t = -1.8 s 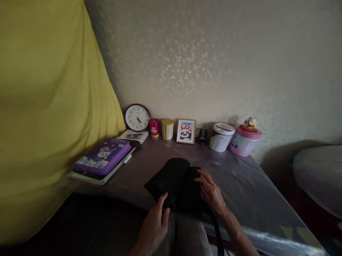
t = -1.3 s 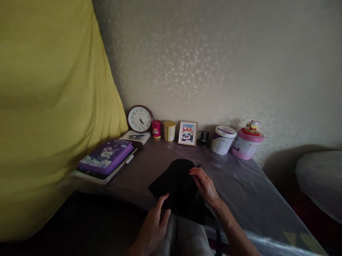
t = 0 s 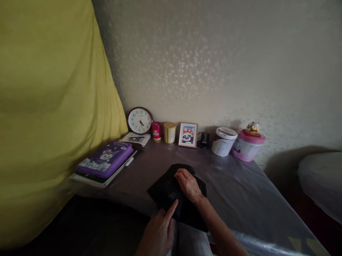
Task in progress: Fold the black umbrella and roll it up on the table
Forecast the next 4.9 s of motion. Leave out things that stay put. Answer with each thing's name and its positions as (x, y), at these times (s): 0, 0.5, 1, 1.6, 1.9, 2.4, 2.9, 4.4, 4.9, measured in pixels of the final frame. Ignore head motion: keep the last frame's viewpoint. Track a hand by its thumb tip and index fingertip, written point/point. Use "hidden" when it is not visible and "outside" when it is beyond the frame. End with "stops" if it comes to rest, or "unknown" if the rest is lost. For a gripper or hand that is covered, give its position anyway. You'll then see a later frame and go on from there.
left hand: (171, 218)/(177, 200) (170, 218)/(176, 200) (170, 217)/(173, 199) (169, 217)/(171, 198) (168, 213)/(170, 196) (168, 210)/(168, 194) (168, 210)/(168, 193) (167, 217)/(167, 190) (168, 216)/(171, 196)
right hand: (177, 176)/(174, 176) (189, 180)/(185, 174) (187, 182)/(183, 178) (193, 174)/(189, 170) (210, 184)/(205, 182) (208, 189)/(202, 185) (203, 189)/(195, 185) (175, 176)/(172, 177) (178, 181)/(174, 179)

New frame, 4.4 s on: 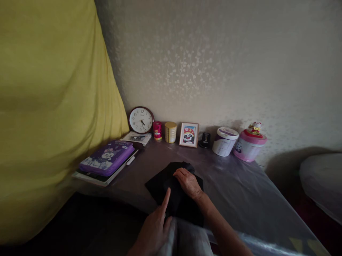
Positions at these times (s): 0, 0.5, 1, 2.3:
left hand: (168, 216)/(168, 190) (169, 215)/(172, 195) (168, 215)/(170, 195) (168, 213)/(168, 195)
right hand: (176, 175)/(173, 176) (179, 180)/(175, 178) (187, 171)/(183, 166) (205, 184)/(201, 181)

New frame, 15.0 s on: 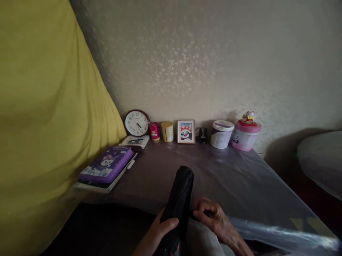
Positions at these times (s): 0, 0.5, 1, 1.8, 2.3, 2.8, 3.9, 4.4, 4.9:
black folding umbrella: (178, 207) (179, 210) (179, 210) (179, 212) (187, 205) (183, 202) (182, 197) (180, 192) (175, 193)
right hand: (193, 211)/(201, 222) (192, 217)/(188, 207) (188, 209)/(185, 210) (186, 202)/(188, 199) (190, 190)/(188, 186) (188, 176)/(189, 175) (190, 187)/(187, 188) (188, 186)/(186, 182) (208, 190)/(210, 179)

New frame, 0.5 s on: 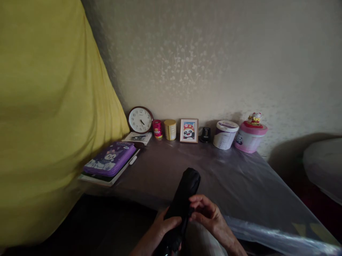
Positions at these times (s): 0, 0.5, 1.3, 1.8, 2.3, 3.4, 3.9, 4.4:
black folding umbrella: (181, 207) (180, 207) (180, 209) (188, 203) (184, 199) (183, 195) (182, 190) (177, 190)
right hand: (193, 215)/(189, 205) (190, 207)/(187, 207) (188, 200)/(189, 197) (191, 188)/(190, 184) (191, 175)/(191, 173) (192, 185)/(189, 186) (190, 184)/(188, 181) (210, 189)/(212, 179)

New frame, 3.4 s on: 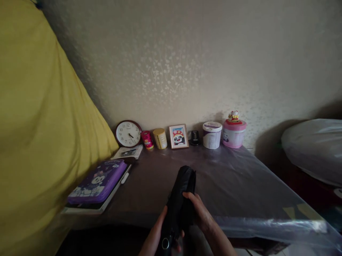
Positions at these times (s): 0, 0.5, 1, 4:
black folding umbrella: (179, 204) (177, 199) (172, 201) (169, 190)
left hand: (166, 206)/(183, 226) (173, 229)/(166, 203) (167, 222)/(159, 206) (170, 213)/(165, 209)
right hand: (186, 192)/(184, 194) (184, 192)/(182, 188) (204, 192)/(206, 181) unknown

